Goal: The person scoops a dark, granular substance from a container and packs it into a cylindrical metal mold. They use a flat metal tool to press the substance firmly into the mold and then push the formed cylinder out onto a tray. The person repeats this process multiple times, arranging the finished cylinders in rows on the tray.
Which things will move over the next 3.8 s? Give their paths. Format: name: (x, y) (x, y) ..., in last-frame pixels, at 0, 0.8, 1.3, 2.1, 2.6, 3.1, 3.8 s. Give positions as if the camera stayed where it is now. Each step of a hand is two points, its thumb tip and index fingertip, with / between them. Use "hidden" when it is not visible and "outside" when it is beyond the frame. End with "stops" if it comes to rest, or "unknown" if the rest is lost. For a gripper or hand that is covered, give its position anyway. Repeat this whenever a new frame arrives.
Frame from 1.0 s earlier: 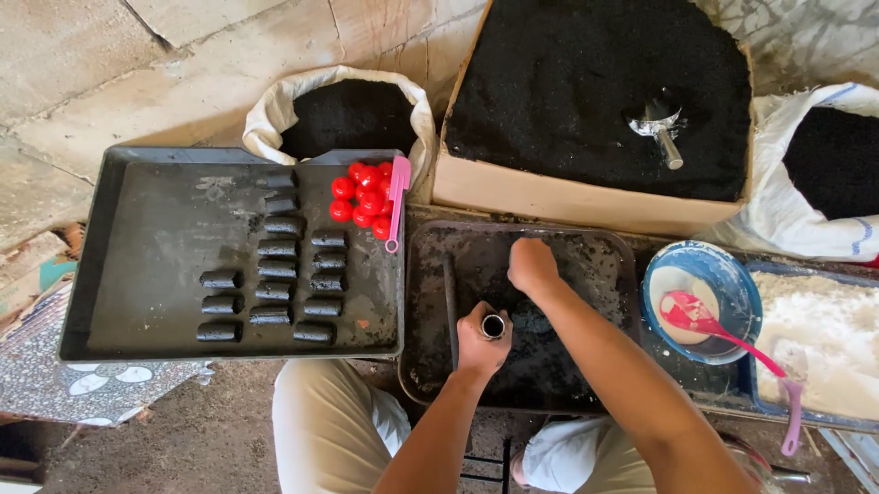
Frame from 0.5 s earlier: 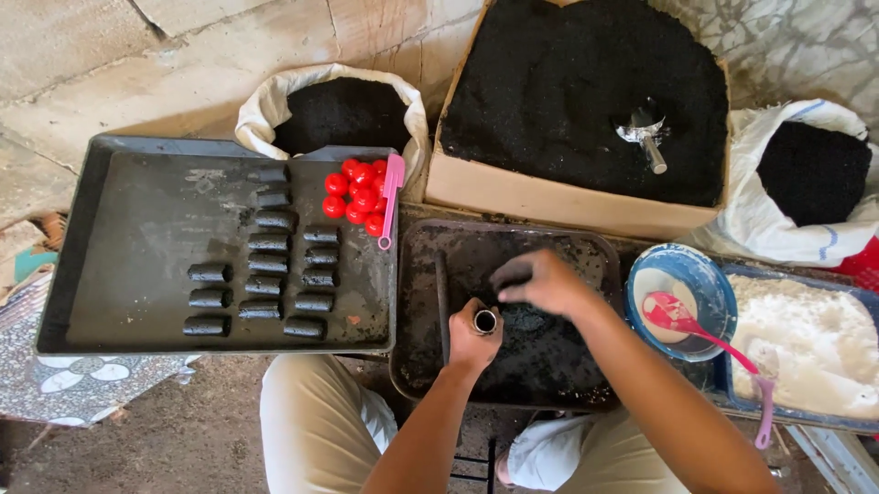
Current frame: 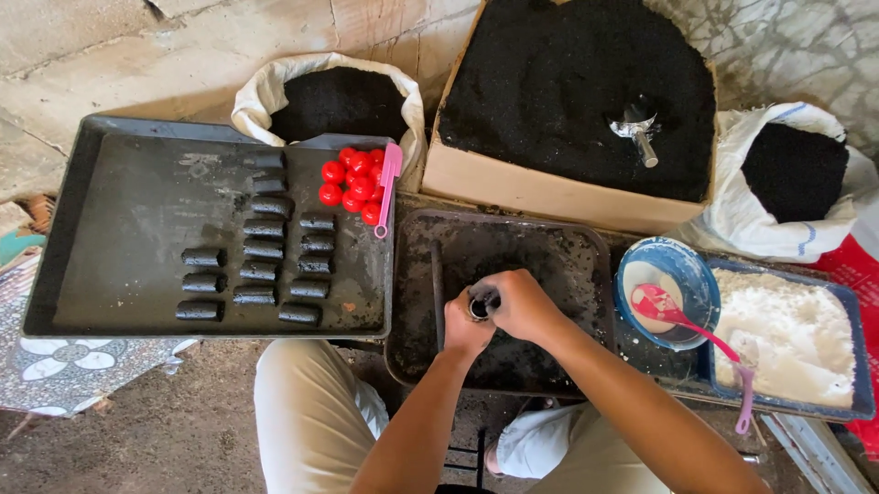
right hand: (489, 305)/(474, 293) (494, 332)/(487, 320) (522, 263)/(523, 250) (501, 256)/(521, 260) (523, 258)/(522, 267) (511, 259)/(523, 251) (497, 305)/(487, 299)

